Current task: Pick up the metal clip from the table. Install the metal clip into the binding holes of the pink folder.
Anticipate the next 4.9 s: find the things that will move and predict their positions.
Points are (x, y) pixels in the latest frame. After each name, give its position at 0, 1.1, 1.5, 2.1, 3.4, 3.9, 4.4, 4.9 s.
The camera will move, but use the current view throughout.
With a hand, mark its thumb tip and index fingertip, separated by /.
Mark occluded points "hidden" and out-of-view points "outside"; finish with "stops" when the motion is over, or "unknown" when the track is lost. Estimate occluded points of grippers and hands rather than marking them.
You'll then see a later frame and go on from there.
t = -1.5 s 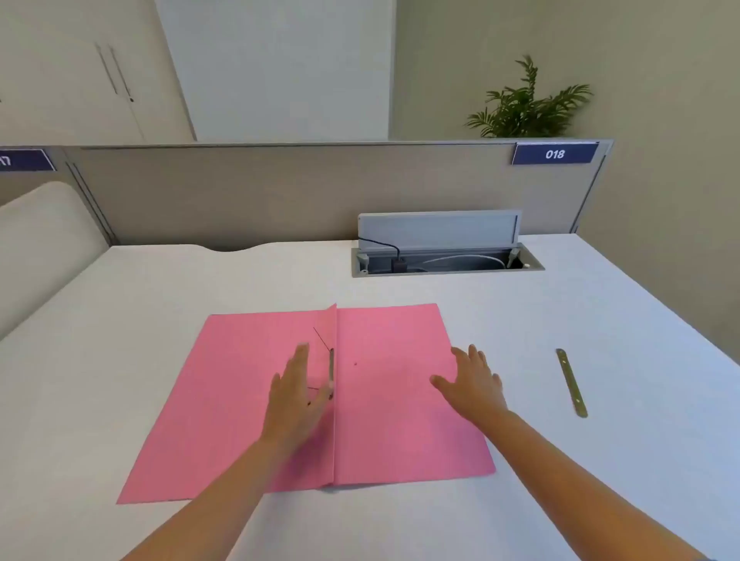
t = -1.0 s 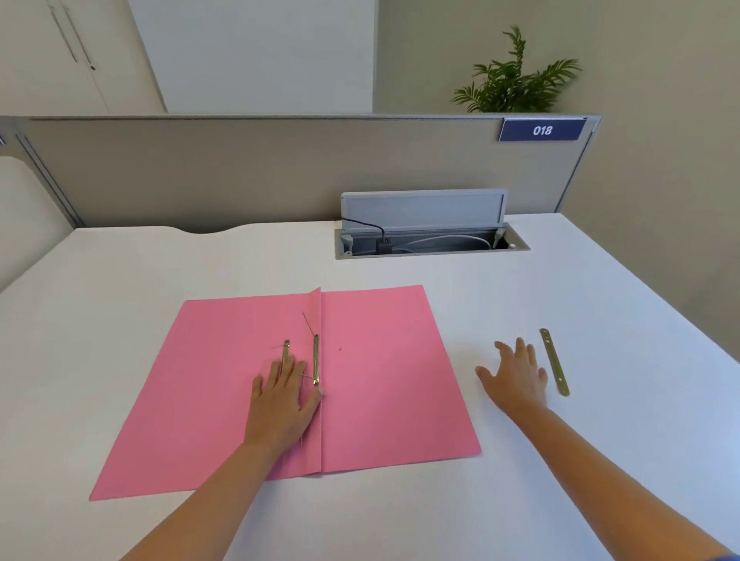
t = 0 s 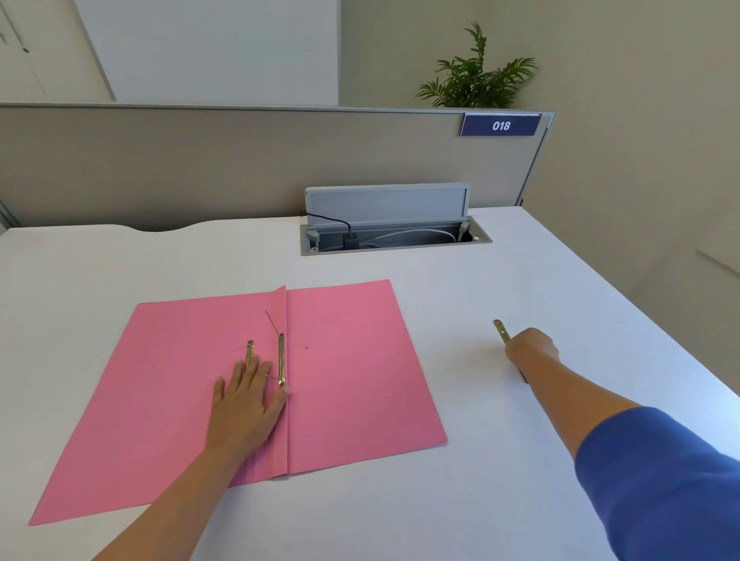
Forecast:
gold metal clip bar: (510, 348) (508, 351) (507, 351) (480, 342) (313, 344) (305, 342) (298, 344) (297, 347)
left hand: (282, 386)/(267, 359) (281, 387)/(267, 361) (281, 386)/(266, 360) (282, 385)/(267, 360) (266, 381)/(261, 343) (279, 344)/(284, 335) (288, 340)/(294, 330) (290, 338)/(295, 331)
right hand: (520, 354)/(516, 360) (522, 360)/(518, 362) (521, 362)/(520, 362) (508, 356)/(508, 354) (320, 360)/(318, 355) (312, 356)/(309, 353) (306, 356)/(302, 352) (305, 356)/(300, 352)

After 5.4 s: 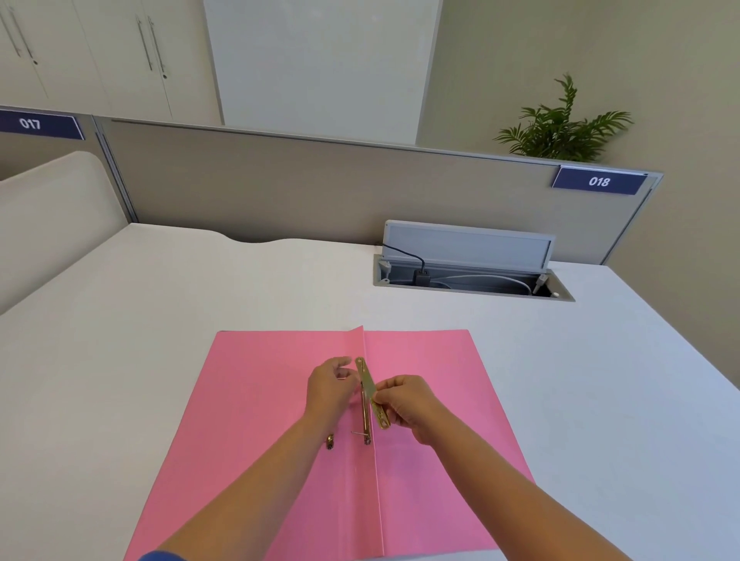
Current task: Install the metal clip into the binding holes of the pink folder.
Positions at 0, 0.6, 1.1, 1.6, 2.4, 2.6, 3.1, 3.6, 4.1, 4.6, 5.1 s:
gold metal clip bar: (371, 391) (363, 395) (358, 395) (356, 397) (358, 398) (357, 397) (363, 399) (366, 404) (370, 415) stops
left hand: (352, 380)/(353, 362) (341, 412)/(356, 390) (356, 417)/(359, 401) (348, 414)/(353, 402) (354, 421)/(356, 405) (353, 421)/(355, 404) (358, 419)/(367, 414) (359, 422)/(367, 419) (365, 436)/(367, 426) (366, 421)/(369, 389) (366, 419)/(373, 394)
right hand: (377, 403)/(373, 396) (365, 400)/(367, 393) (358, 399)/(362, 394) (379, 430)/(360, 419) (358, 420)/(353, 422) (358, 421)/(351, 424) (358, 419)/(358, 427) (381, 416)/(367, 423) (374, 433)/(381, 424) (377, 429)/(382, 428) (379, 431)/(389, 421)

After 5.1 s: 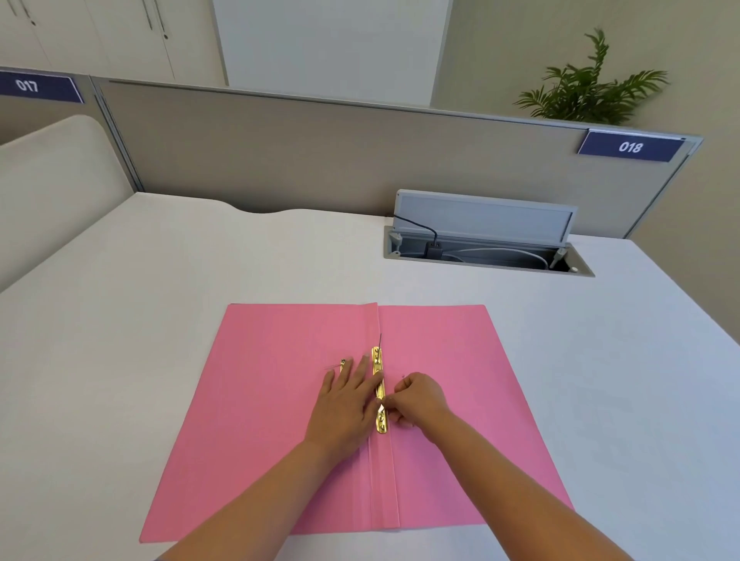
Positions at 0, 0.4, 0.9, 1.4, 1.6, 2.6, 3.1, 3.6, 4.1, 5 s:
right hand: (388, 405)/(398, 395) (385, 368)/(388, 361) (382, 353)/(383, 355) (379, 353)/(380, 354) (380, 353)/(377, 351) (378, 341)/(385, 345) (399, 371)/(395, 370) (388, 426)/(383, 422) (398, 420)/(382, 420) (395, 419)/(384, 417)

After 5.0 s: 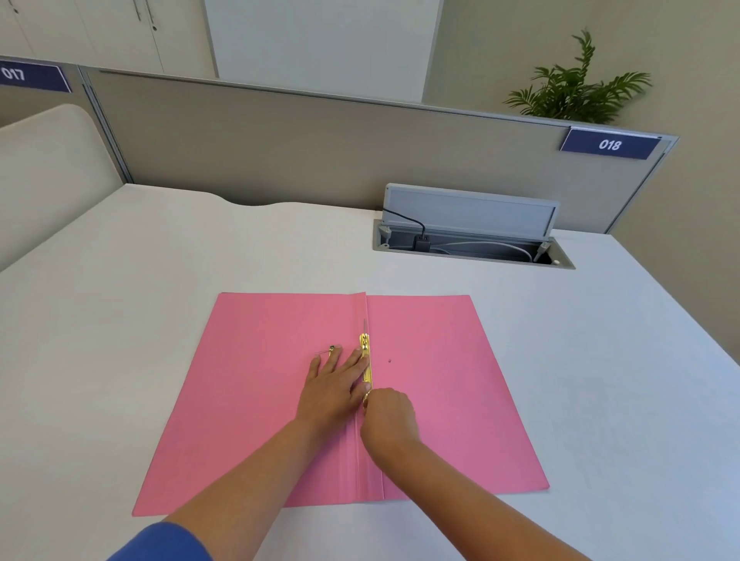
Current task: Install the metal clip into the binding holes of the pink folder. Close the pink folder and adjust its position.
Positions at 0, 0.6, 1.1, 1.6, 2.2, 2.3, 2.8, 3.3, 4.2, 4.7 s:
pink folder: (347, 391) (347, 391) (347, 391) (347, 391) (347, 391) (356, 386) (347, 375) (421, 366) (434, 372) (409, 327)
left hand: (364, 378)/(367, 350) (364, 379)/(367, 351) (365, 379)/(366, 350) (294, 352)/(290, 328) (213, 366)/(185, 362) (207, 361)/(181, 359) (237, 277)/(226, 290) (362, 284)/(371, 315) (373, 378)/(375, 372) (349, 331)/(358, 324)
right hand: (381, 400)/(372, 400) (363, 443)/(368, 430) (379, 480)/(371, 447) (401, 409)/(388, 392) (414, 401)/(398, 387) (414, 400)/(400, 387) (412, 385)/(400, 376) (504, 321)/(456, 338) (497, 373)/(498, 387) (490, 372)/(475, 370)

